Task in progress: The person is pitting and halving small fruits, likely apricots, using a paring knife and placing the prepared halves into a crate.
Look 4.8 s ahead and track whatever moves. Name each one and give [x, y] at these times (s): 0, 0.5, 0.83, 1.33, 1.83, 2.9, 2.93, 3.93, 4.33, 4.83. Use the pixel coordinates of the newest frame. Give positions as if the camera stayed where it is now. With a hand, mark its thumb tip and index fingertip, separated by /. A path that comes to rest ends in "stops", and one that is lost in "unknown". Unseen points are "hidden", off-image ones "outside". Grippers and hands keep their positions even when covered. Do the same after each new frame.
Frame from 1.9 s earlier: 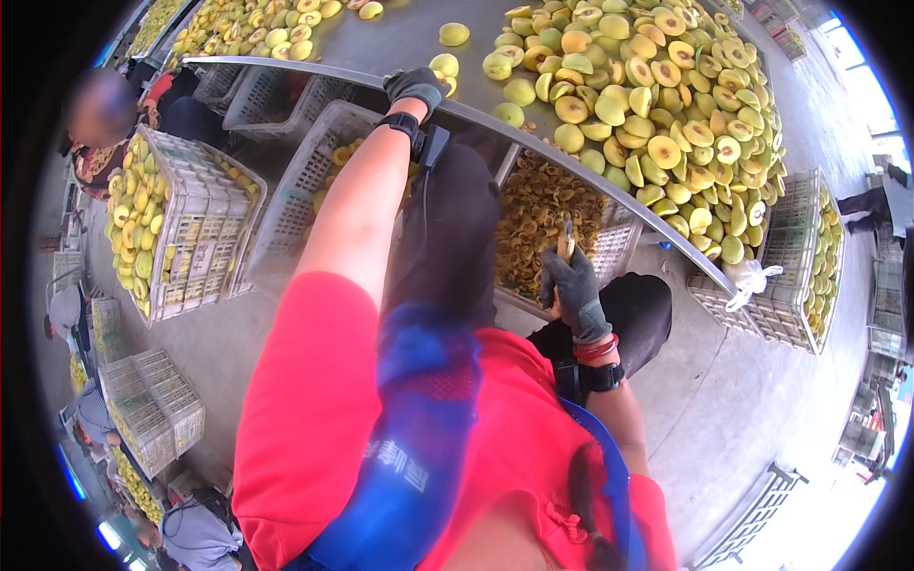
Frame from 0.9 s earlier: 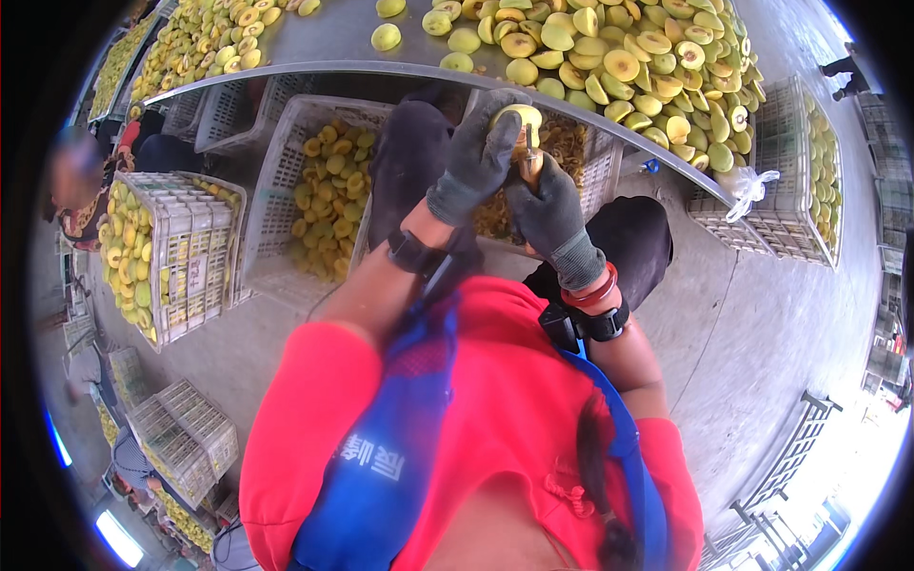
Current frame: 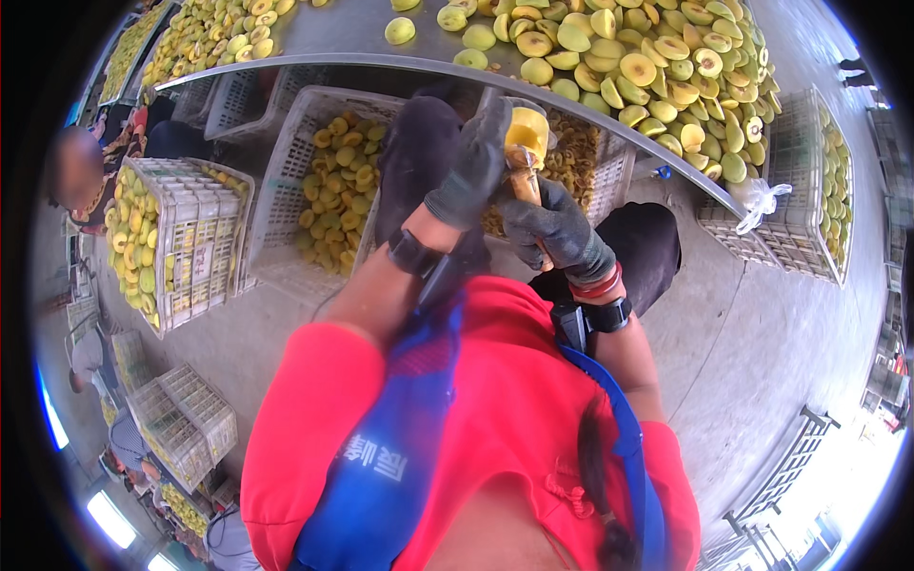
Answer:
paring knife with wooden handle: [524, 180] [566, 171] [564, 180] [543, 163] [559, 157] [540, 176] [540, 174] [523, 184] stops
yellow-green fruit half: [400, 30] [400, 30] [405, 30] [473, 56] [540, 129] [532, 146] [534, 146] [531, 154] stops
left hand: [533, 126]/[550, 121] [368, 72]/[346, 61] [416, 38]/[398, 18] [468, 59]/[475, 42] [532, 120]/[555, 91] [511, 101]/[553, 123] [513, 101]/[554, 124] [520, 109]/[549, 138] [528, 111]/[552, 128] [526, 116]/[552, 137]
right hand: [514, 202]/[514, 212] [551, 184]/[548, 190] [549, 191]/[546, 201] [532, 172]/[535, 174] [538, 176]/[557, 163] [522, 192]/[534, 180] [523, 192]/[534, 180] [511, 198]/[510, 187] [512, 200]/[506, 190] [512, 209]/[509, 199]

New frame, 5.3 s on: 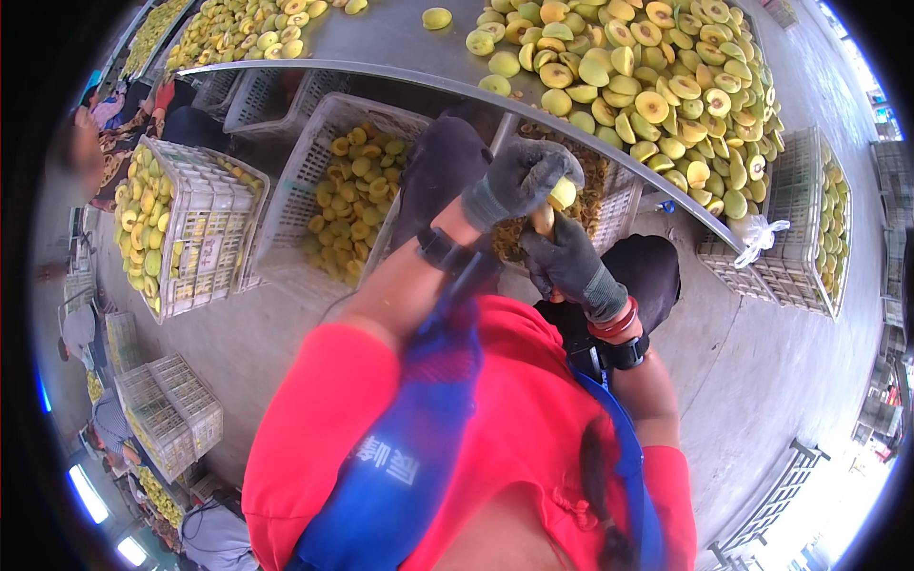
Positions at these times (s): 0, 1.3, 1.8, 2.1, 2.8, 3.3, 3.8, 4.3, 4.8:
paring knife with wooden handle: [543, 217] [552, 196] [560, 217] [561, 190] [572, 195] [556, 196] [556, 201] [537, 238] [558, 211]
yellow-green fruit half: [437, 19] [437, 19] [453, 31] [496, 56] [575, 164] [564, 167] [572, 169] [565, 217] hidden
left hand: [568, 163]/[576, 179] [433, 41]/[416, 20] [455, 39]/[451, 20] [478, 66]/[489, 43] [566, 132]/[586, 140] [539, 119]/[575, 145] [556, 128]/[582, 148] [575, 192]/[579, 204] [433, 87]/[422, 71]
right hand: [523, 235]/[526, 238] [539, 216]/[540, 227] [552, 227]/[551, 234] [548, 202]/[553, 202] [552, 210]/[556, 199] [542, 216]/[542, 198] [535, 211]/[534, 209] [529, 253]/[526, 261] [536, 229]/[540, 233]

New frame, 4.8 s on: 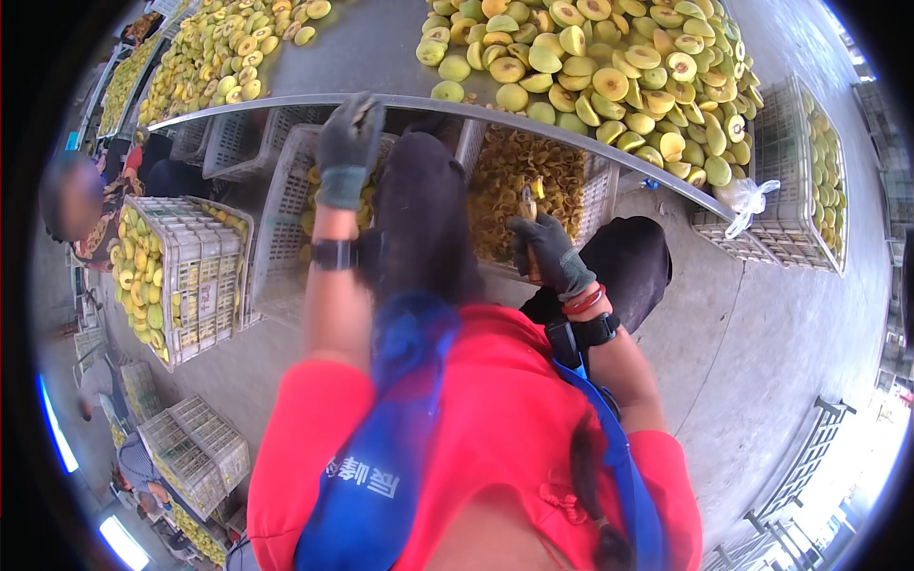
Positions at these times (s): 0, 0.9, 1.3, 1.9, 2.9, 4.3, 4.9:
paring knife with wooden handle: [528, 208] [543, 197] [552, 169] [535, 197] [517, 211] [515, 227] [559, 210]
yellow-green fruit half: [507, 69] [511, 65] [530, 139] [533, 170] [517, 177] [365, 163] hidden
left hand: [378, 109]/[366, 95] [527, 76]/[502, 57] [533, 123]/[541, 114] [506, 123]/[547, 142] [476, 126]/[533, 156] [336, 132]/[357, 133] [486, 65]/[468, 45]
right hand: [508, 230]/[514, 233] [529, 210]/[532, 212] [531, 187]/[539, 181] [516, 217]/[515, 207] [497, 233]/[494, 219] [506, 246]/[509, 245] [542, 224]/[541, 232]

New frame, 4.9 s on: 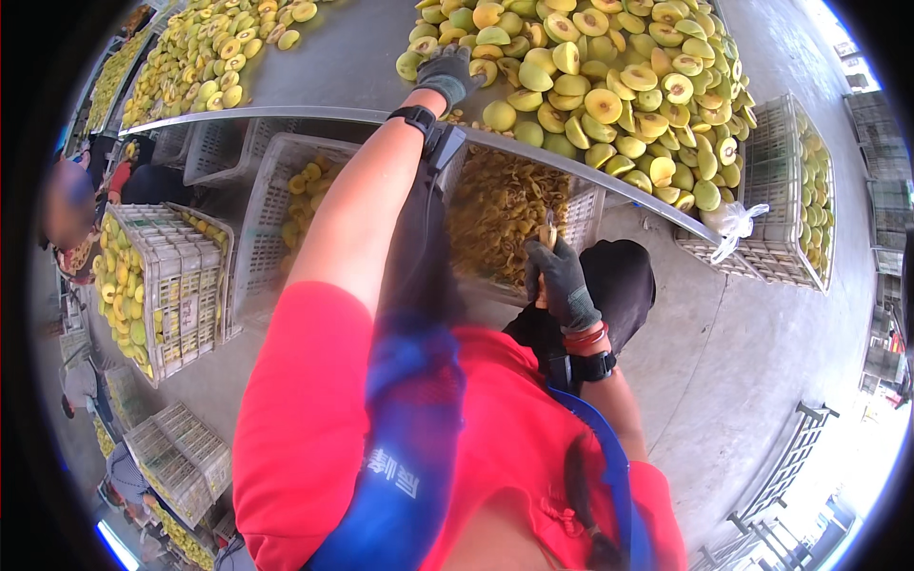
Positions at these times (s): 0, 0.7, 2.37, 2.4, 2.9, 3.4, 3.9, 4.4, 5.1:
paring knife with wooden handle: [548, 236] [547, 214] [535, 225] [536, 224] [532, 233] [528, 216] [530, 225] [527, 227] [518, 234]
yellow-green fruit half: [451, 50] [520, 129] hidden hidden hidden hidden hidden hidden hidden
yellow-green fruit half: [483, 71] [483, 71] [483, 71] [483, 71] [483, 89] [528, 201] [523, 219] [521, 221] [528, 233]
left hand: [482, 77]/[465, 55] [522, 128]/[522, 112] [380, 116]/[357, 98] [398, 108]/[375, 87] [488, 95]/[469, 77] [521, 176]/[529, 168] [530, 190]/[539, 176] [511, 173]/[543, 179] [494, 165]/[543, 192]
right hand: [531, 249]/[529, 257] [531, 225]/[538, 225] [522, 233]/[519, 242] [523, 232]/[519, 241] [515, 245]/[515, 253] [513, 233]/[520, 227] [510, 241]/[514, 229] [510, 241]/[514, 227] [505, 247]/[508, 233]

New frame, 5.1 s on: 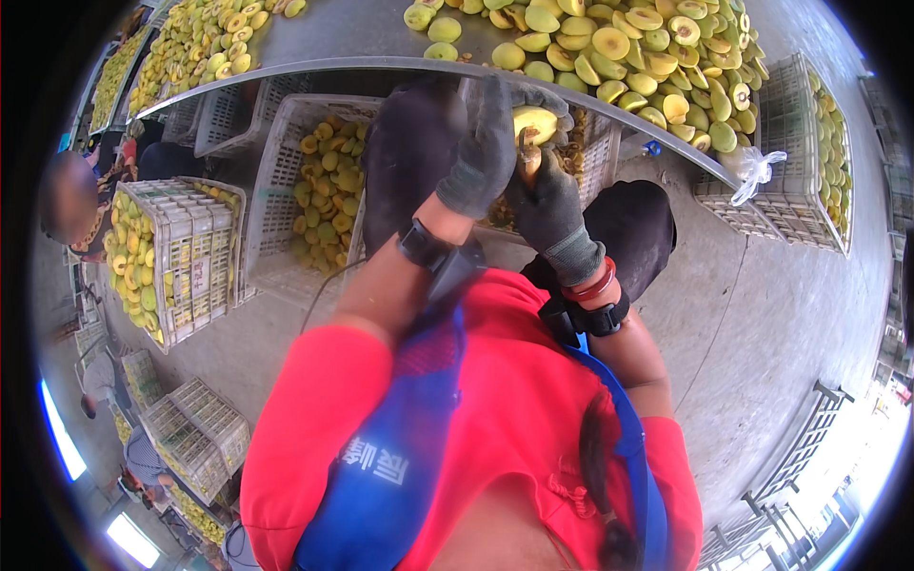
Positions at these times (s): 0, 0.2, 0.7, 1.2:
paring knife with wooden handle: [528, 156] [528, 160] [518, 180] [536, 163]
yellow-green fruit half: [534, 126] [534, 127] [528, 147] hidden
left hand: [497, 77]/[551, 107] [487, 72]/[556, 114] [524, 96]/[559, 152] [368, 64]/[353, 57]
right hand: [516, 168]/[518, 155] [515, 173]/[513, 170] [506, 199]/[509, 206] [520, 182]/[520, 180]

